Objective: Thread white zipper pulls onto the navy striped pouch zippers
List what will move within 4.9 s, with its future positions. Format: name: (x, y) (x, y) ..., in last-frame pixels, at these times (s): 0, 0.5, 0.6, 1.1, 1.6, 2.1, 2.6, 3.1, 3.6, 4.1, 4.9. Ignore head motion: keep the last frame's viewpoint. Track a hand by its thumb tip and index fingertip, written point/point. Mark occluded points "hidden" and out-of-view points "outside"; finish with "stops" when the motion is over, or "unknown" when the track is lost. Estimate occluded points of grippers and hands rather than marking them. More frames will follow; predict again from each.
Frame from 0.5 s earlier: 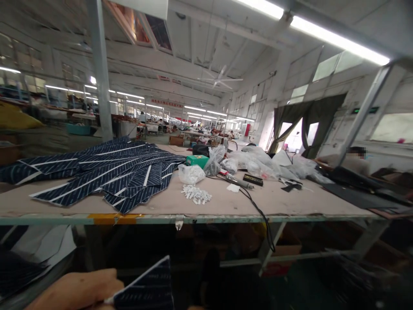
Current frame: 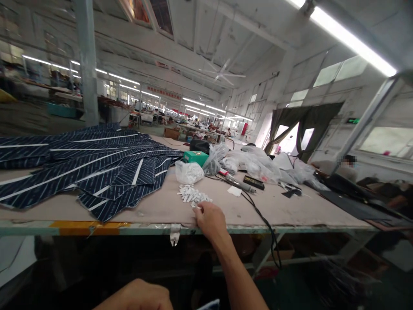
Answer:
navy striped zippered pouch: hidden (177, 287) (172, 294) (159, 303) (153, 294) (160, 297) (169, 276) (165, 269) (166, 263) (166, 262) (168, 258)
white zipper pull: hidden (192, 206) (192, 216) (174, 247) (175, 243) stops
right hand: (196, 209)/(196, 209) (193, 207)/(193, 209) (193, 216)/(192, 218) (164, 248)/(174, 253) (176, 259)/(178, 245) (168, 283)/(168, 284) (173, 275)/(181, 252) (183, 250)/(180, 273) (180, 250)/(181, 270) (178, 246)/(179, 264) (177, 243)/(176, 264)

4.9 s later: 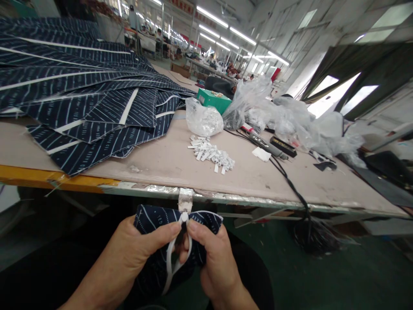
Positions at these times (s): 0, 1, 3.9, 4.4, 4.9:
navy striped zippered pouch: (174, 241) (175, 236) hidden hidden (138, 275)
white zipper pull: hidden hidden (223, 167) (213, 195) (181, 220)
left hand: (188, 221)/(179, 242) (187, 217)/(177, 231) unknown
right hand: (189, 222)/(186, 247) (188, 216)/(182, 228) (226, 166)/(224, 169) (218, 196)/(215, 197) (175, 222)/(177, 223)

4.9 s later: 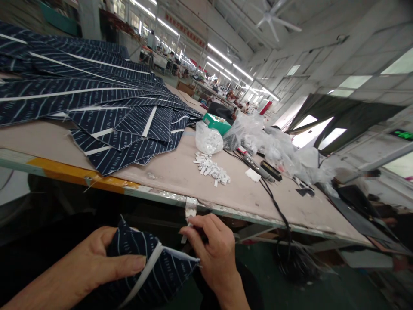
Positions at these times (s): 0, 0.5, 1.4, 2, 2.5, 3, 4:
navy striped zippered pouch: (152, 267) (172, 265) (175, 265) (175, 252) (176, 247) (178, 245) (179, 242)
left hand: (151, 259)/(145, 269) (172, 259)/(170, 259) (192, 244)/(184, 256) (183, 229)/(178, 247) (189, 228)/(184, 247) (194, 225)/(187, 246) (194, 224)/(190, 236)
right hand: (185, 224)/(185, 226) (191, 259)/(191, 236) (188, 258)/(187, 259) (199, 242)/(193, 258) (196, 234)/(193, 257) (196, 229)/(193, 251) (196, 227)/(193, 246)

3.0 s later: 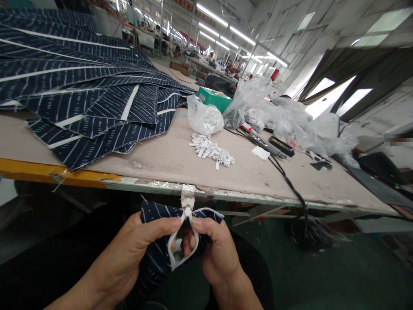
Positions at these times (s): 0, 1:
left hand: (188, 218)/(181, 242) (190, 216)/(187, 229)

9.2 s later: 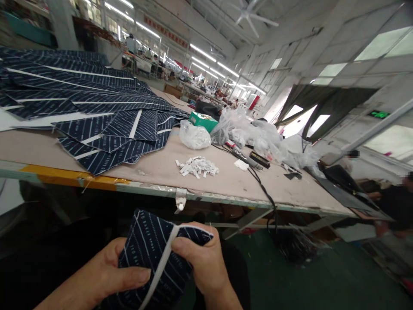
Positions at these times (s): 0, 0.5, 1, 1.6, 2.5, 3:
navy striped zippered pouch: (161, 258) (173, 253) (170, 235) (164, 232) (168, 227) (167, 228)
left hand: (161, 267)/(161, 265) (182, 230)/(171, 245) (177, 224)/(171, 233) (174, 211)/(168, 224) (183, 208)/(179, 214) (182, 208)/(177, 221)
right hand: (169, 247)/(174, 234) (182, 244)/(177, 242) (177, 237)/(177, 240) (189, 218)/(186, 238) (185, 213)/(186, 230) (187, 213)/(188, 230)

